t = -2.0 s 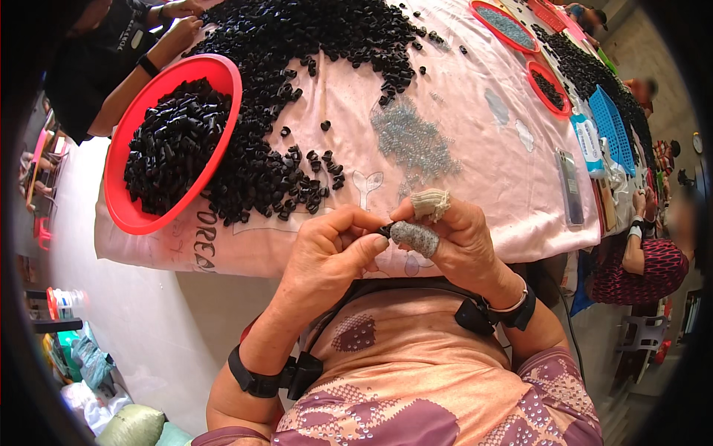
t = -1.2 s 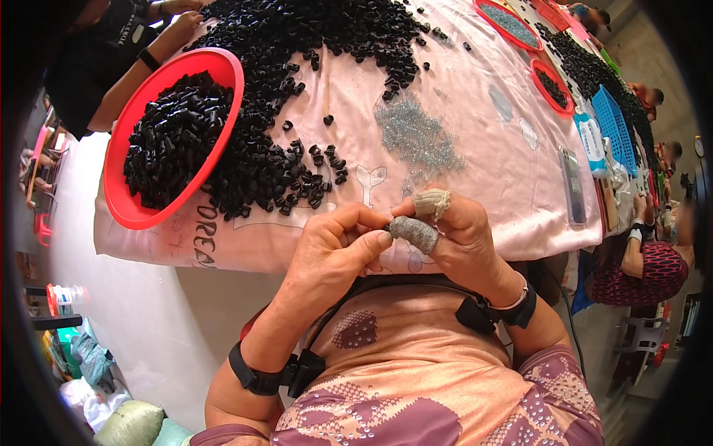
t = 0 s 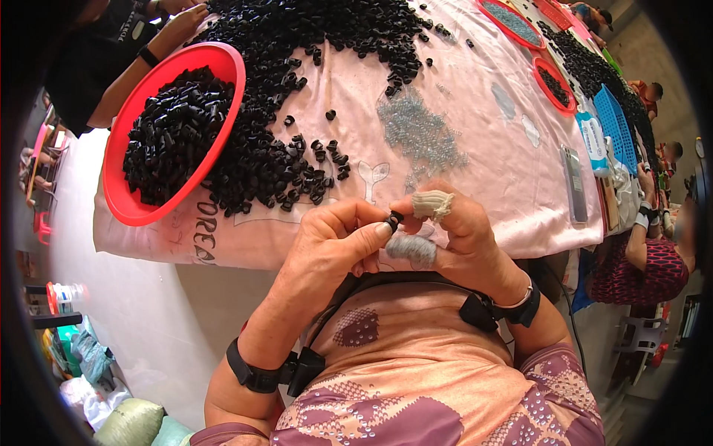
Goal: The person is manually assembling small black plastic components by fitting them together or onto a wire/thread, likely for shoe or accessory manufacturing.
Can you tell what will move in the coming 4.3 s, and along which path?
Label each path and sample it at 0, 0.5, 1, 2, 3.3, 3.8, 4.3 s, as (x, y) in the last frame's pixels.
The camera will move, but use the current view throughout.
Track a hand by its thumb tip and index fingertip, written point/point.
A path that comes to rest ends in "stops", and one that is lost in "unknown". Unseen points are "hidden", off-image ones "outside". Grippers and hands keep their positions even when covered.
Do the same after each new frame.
small black plastic clip: (394, 220) (395, 219) (394, 224) (397, 221) (395, 228) (397, 235) (399, 227)
left hand: (390, 228)/(393, 227) (389, 221)/(394, 224) (387, 222)/(393, 222) (392, 227)/(396, 231) (389, 233)/(391, 242) (391, 224)/(408, 240) (399, 233)/(398, 233)
right hand: (401, 242)/(399, 211) (393, 242)/(399, 206) (384, 254)/(396, 213) (399, 245)/(404, 215) (401, 244)/(406, 216) (387, 256)/(396, 215) (393, 250)/(408, 220)

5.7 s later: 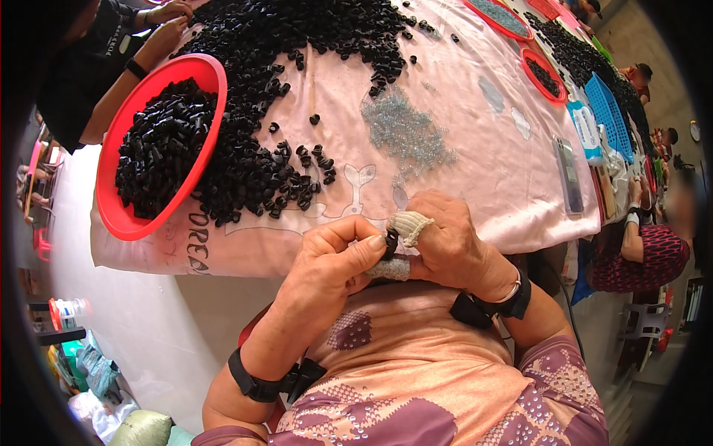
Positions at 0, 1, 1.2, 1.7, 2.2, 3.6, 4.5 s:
small black plastic clip: (390, 243) hidden hidden (364, 257) hidden hidden hidden
left hand: (382, 238)/(382, 248) (393, 239)/(389, 252) (378, 229)/(384, 235) (368, 222)/(391, 236) (381, 233)/(394, 244) (386, 237)/(398, 249) (388, 241)/(400, 251)
right hand: (385, 263)/(405, 235) (387, 271)/(415, 247) (385, 265)/(400, 236) (330, 173)/(334, 138) (309, 109)/(301, 100) (365, 119)/(328, 104) (374, 172)/(350, 155)

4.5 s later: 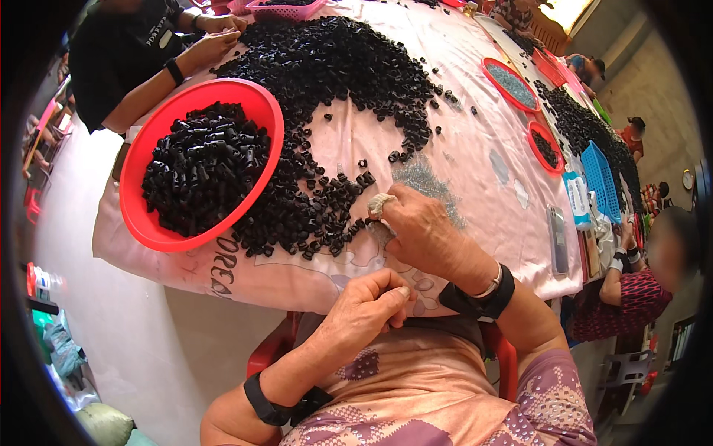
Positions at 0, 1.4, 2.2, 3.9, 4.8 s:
left hand: (408, 289)/(416, 298) (402, 284)/(404, 281) (415, 288)/(413, 287) (399, 281)/(401, 277) (398, 279)/(399, 276)
right hand: (396, 228)/(379, 211) (420, 271)/(419, 255) (341, 162)/(347, 156) (424, 282)/(408, 269) (422, 279)/(408, 263)

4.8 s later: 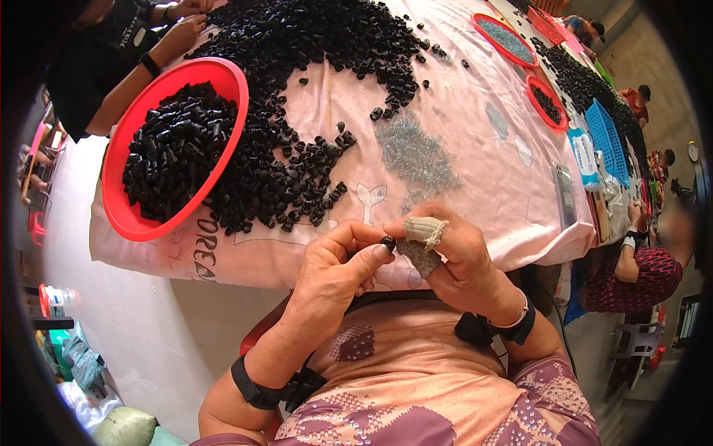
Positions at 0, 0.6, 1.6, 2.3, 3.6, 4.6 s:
small black plastic clip half: (388, 243) (388, 243) (385, 240) (420, 273) (380, 238) (382, 240)
left hand: (385, 248)/(387, 245) (385, 245)/(389, 243) (380, 243)/(382, 237) (417, 277)/(419, 268) (380, 242)/(380, 239) (382, 248)/(381, 244)
right hand: (413, 247)/(392, 229) (417, 248)/(395, 228) (417, 246)/(393, 227) (389, 210)/(368, 189) (403, 244)/(397, 224) (399, 245)/(392, 228)

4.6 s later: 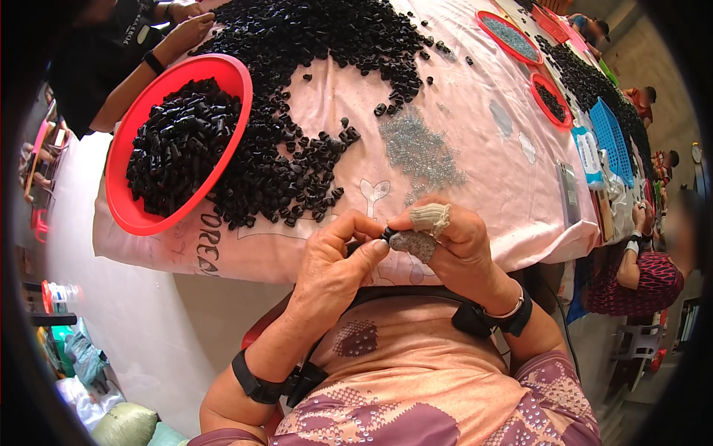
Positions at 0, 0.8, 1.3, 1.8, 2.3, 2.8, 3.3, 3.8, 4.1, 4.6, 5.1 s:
small black plastic clip: (353, 246) (348, 244) (351, 251) (357, 261) (359, 260) (363, 268) (367, 276) hidden hidden hidden hidden
small black plastic clip half: (385, 235) (385, 231) (392, 244) (399, 251) (398, 261) (397, 264) (386, 262) (369, 270) (369, 270) (371, 277) hidden
small black plastic clip half: (391, 232) (388, 230) (393, 242) (400, 248) (399, 256) (398, 264) (387, 262) hidden hidden hidden hidden
left hand: (385, 243)/(385, 240) (381, 236)/(387, 232) (389, 248)/(391, 250) (394, 256)/(396, 264) (395, 257)/(396, 268) (401, 250)/(399, 266) (381, 235)/(395, 257) (376, 236)/(389, 247) (379, 232)/(393, 243) (387, 239)/(397, 249) (390, 243)/(402, 251)
right hand: (402, 241)/(395, 223) (394, 268)/(390, 220) (394, 267)/(409, 243) (404, 270)/(423, 252) (401, 277)/(420, 263) (395, 279)/(420, 263) (397, 248)/(406, 230) (351, 146)/(347, 133) (327, 146)/(312, 132) (363, 158)/(345, 145) (349, 158)/(339, 153)

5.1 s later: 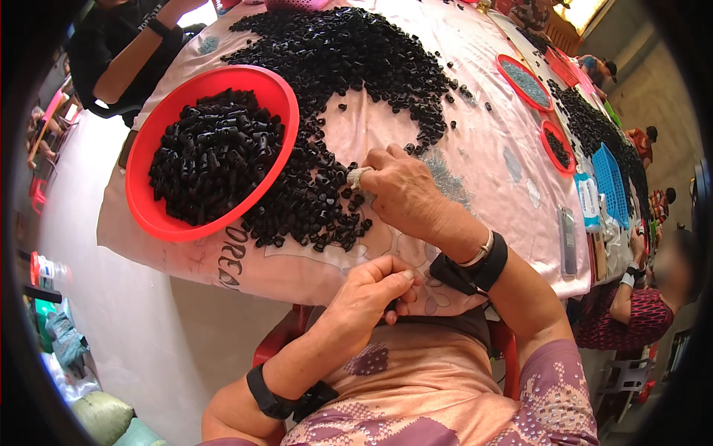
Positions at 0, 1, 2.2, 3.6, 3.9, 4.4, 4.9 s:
small black plastic piece: hidden (384, 188) (384, 188) hidden hidden (412, 234) (406, 264)
left hand: (411, 273)/(420, 281) (414, 276)/(422, 285) (411, 276)/(419, 293) (430, 287)/(429, 314) (423, 278)/(424, 304) (398, 257)/(400, 257) (402, 260)/(407, 265)
right hand: (376, 191)/(367, 185) (408, 244)/(404, 232) (453, 255)/(439, 240) (407, 202)/(387, 185) (402, 199)/(386, 186) (414, 242)/(427, 195) (416, 276)/(415, 246)

